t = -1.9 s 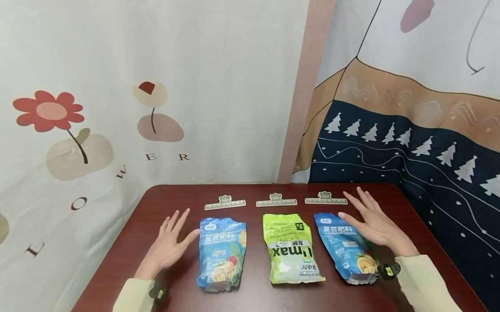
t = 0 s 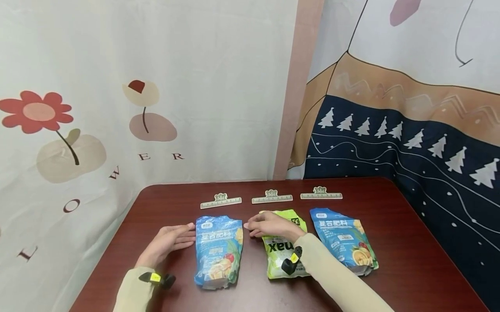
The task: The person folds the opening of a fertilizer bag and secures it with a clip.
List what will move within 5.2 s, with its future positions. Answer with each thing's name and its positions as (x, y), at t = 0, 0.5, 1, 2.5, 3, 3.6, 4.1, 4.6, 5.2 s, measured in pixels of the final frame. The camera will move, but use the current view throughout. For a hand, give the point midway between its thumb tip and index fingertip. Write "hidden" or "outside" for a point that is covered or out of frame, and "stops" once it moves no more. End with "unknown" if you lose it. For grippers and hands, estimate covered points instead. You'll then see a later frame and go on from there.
blue fertilizer bag: (219, 252) (219, 251) (219, 252) (217, 246) (218, 239) (222, 232) stops
left hand: (187, 227) (191, 233) (192, 234) (188, 223) (186, 217) (185, 220) (186, 219) (185, 213) (191, 221)
right hand: (239, 224) (233, 230) (232, 232) (231, 222) (232, 216) (237, 216) (236, 217) (233, 212) (229, 218)

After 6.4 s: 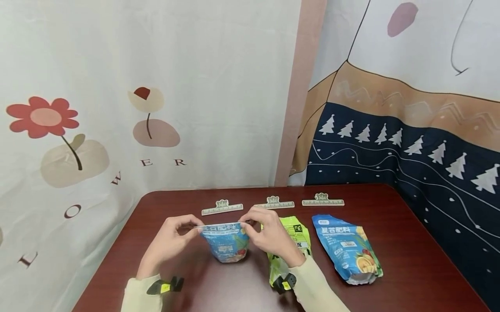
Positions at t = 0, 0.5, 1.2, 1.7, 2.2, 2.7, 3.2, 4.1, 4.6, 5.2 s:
left hand: (196, 229) (212, 228) (217, 229) (212, 229) (211, 230) (205, 231) (204, 230) (199, 231) (193, 232) (192, 230)
right hand: (232, 226) (221, 227) (219, 229) (223, 227) (224, 229) (228, 228) (229, 228) (233, 227) (239, 227) (238, 224)

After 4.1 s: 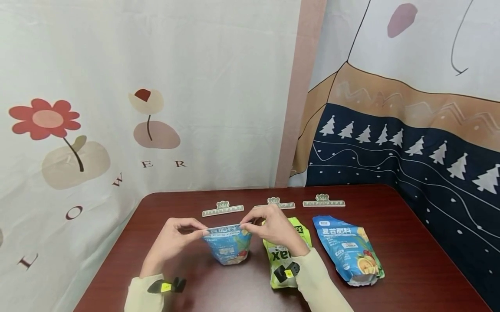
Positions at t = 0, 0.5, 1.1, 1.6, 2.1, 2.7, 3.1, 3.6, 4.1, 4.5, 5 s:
left hand: (200, 232) (193, 233) (192, 231) (201, 219) (213, 207) (221, 200) (220, 204) (219, 206) (217, 204) (214, 207) (210, 204)

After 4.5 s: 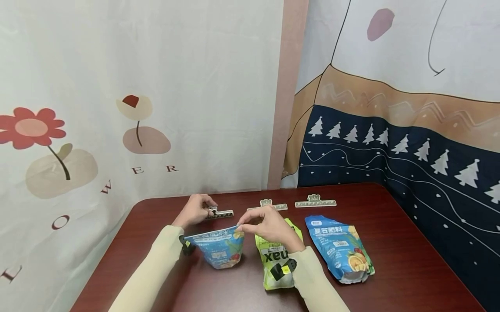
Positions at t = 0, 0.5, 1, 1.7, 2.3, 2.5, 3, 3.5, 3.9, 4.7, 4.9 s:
crown-topped bag clip: (216, 213) (211, 211) (204, 207) (198, 208) (198, 212) (201, 216) (206, 219) (211, 223) (214, 225) (218, 227) (220, 228)
left hand: (207, 211) (202, 207) (194, 203) (188, 202) (187, 210) (189, 213) (191, 221) (197, 224) (201, 226) (207, 228) (208, 229)

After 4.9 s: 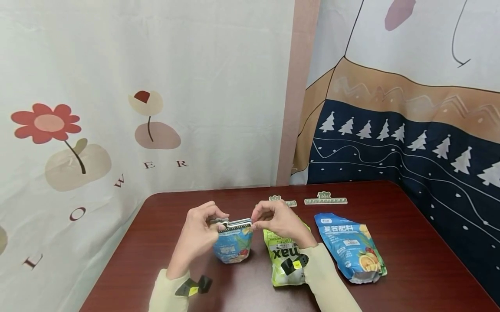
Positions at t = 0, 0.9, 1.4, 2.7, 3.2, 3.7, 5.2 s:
blue fertilizer bag: (232, 244) (233, 249) (231, 248) (228, 248) (224, 250) (219, 251) (216, 256)
crown-topped bag clip: (227, 225) (227, 227) (223, 228) (221, 223) (220, 218) (218, 222) (223, 229)
left hand: (216, 224) (220, 226) (206, 230) (191, 227) stops
right hand: (245, 225) (239, 228) (238, 228) (238, 223) (235, 222) stops

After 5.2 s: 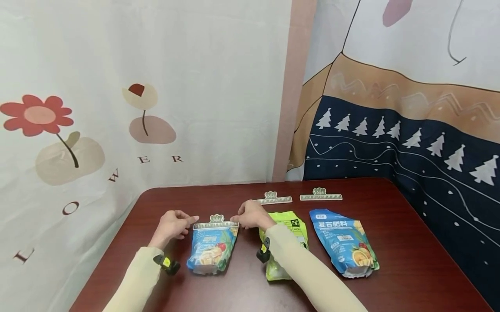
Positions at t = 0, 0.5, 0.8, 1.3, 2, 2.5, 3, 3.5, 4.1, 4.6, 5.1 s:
green Umax fertilizer bag: (288, 235) (288, 235) (288, 235) (288, 235) (290, 251) (290, 252) (288, 245) (288, 240) stops
left hand: (186, 220) (203, 204) (219, 203) (248, 215) (257, 230) (257, 230) (254, 221) (252, 214) (250, 214) (249, 220) (246, 218)
right hand: (228, 220) (249, 202) (274, 201) (293, 214) (294, 227) (294, 228) (292, 217) (293, 211) (296, 211) (298, 217) (299, 216)

